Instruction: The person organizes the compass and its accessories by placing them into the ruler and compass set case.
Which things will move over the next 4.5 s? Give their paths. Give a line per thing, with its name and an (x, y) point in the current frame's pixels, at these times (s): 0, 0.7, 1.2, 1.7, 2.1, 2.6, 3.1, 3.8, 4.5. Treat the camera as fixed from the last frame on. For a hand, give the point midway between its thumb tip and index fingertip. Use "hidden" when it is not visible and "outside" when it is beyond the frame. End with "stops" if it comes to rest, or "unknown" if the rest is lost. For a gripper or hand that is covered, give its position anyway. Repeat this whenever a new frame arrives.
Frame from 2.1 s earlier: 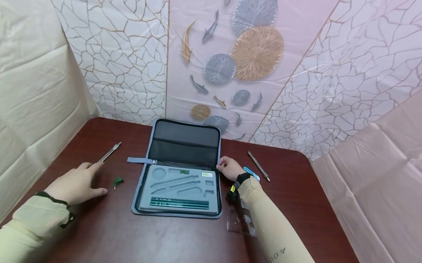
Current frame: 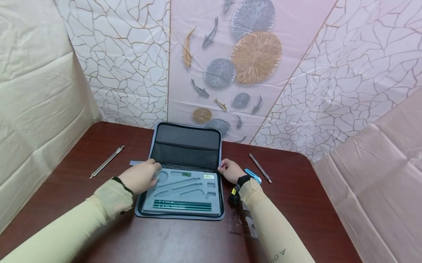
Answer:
left hand: (164, 173) (171, 175) (171, 175) (172, 177) (171, 176) (171, 176) (170, 176) (149, 164) (115, 163)

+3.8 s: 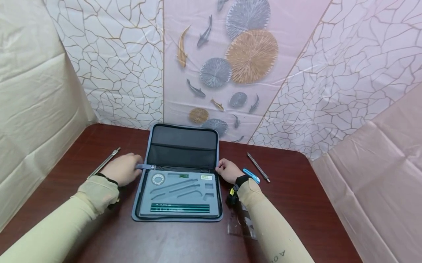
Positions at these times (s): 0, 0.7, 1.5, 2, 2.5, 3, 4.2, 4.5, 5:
silver drawing compass: (104, 163) (105, 163) (107, 165) (144, 164) (169, 184) (176, 185) stops
left hand: (146, 166) (111, 166) (110, 171) (144, 168) (170, 184) (177, 184) (179, 185) (181, 188) (171, 187)

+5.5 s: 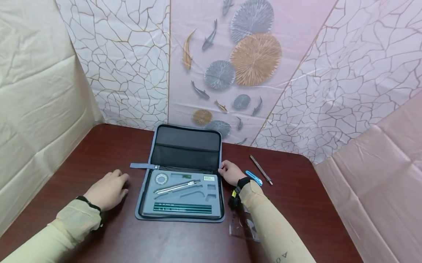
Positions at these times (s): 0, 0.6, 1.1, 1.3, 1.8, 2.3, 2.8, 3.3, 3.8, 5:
small green angled compass attachment: (124, 185) (127, 185) (140, 179) (153, 177) (194, 188) (207, 195) (212, 196) (213, 195) (213, 196) (210, 197)
left hand: (134, 185) (133, 185) (149, 180) (160, 177) (199, 189) (210, 195) (215, 194) (217, 195) (218, 194) (173, 175)

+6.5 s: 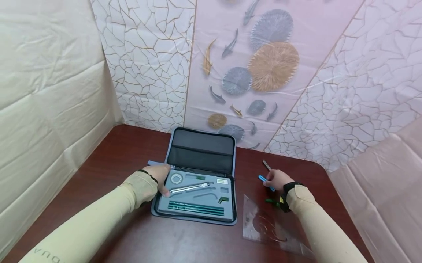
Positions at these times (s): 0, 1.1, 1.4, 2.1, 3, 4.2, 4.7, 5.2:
blue utility knife: (266, 183) (259, 177) (248, 177) (207, 192) (208, 191) (204, 197) stops
right hand: (269, 182) (263, 177) (251, 176) (215, 188) (217, 187) (214, 194) stops

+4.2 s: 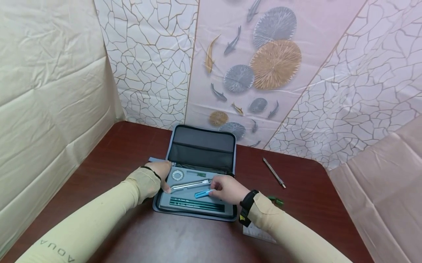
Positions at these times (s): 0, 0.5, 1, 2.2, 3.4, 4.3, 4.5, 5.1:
silver mechanical pencil: (274, 172) (274, 172) (274, 172) (274, 172) (273, 170) (270, 170) (262, 168) (205, 185)
right hand: (215, 191) (214, 190) (212, 191) (233, 177) (279, 175) (275, 176) (267, 173) (220, 184)

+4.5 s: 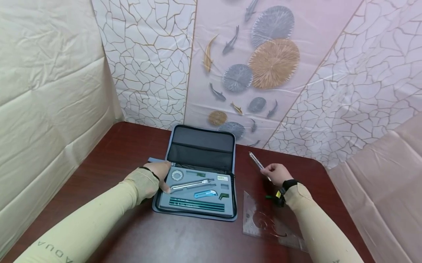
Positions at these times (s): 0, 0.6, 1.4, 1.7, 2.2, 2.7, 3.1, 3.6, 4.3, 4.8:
silver mechanical pencil: (260, 167) (204, 182) (192, 190) stops
right hand: (267, 172) (220, 183) (207, 186) (210, 186) (216, 186) (213, 185) (211, 184) (212, 184) (214, 185) (216, 185)

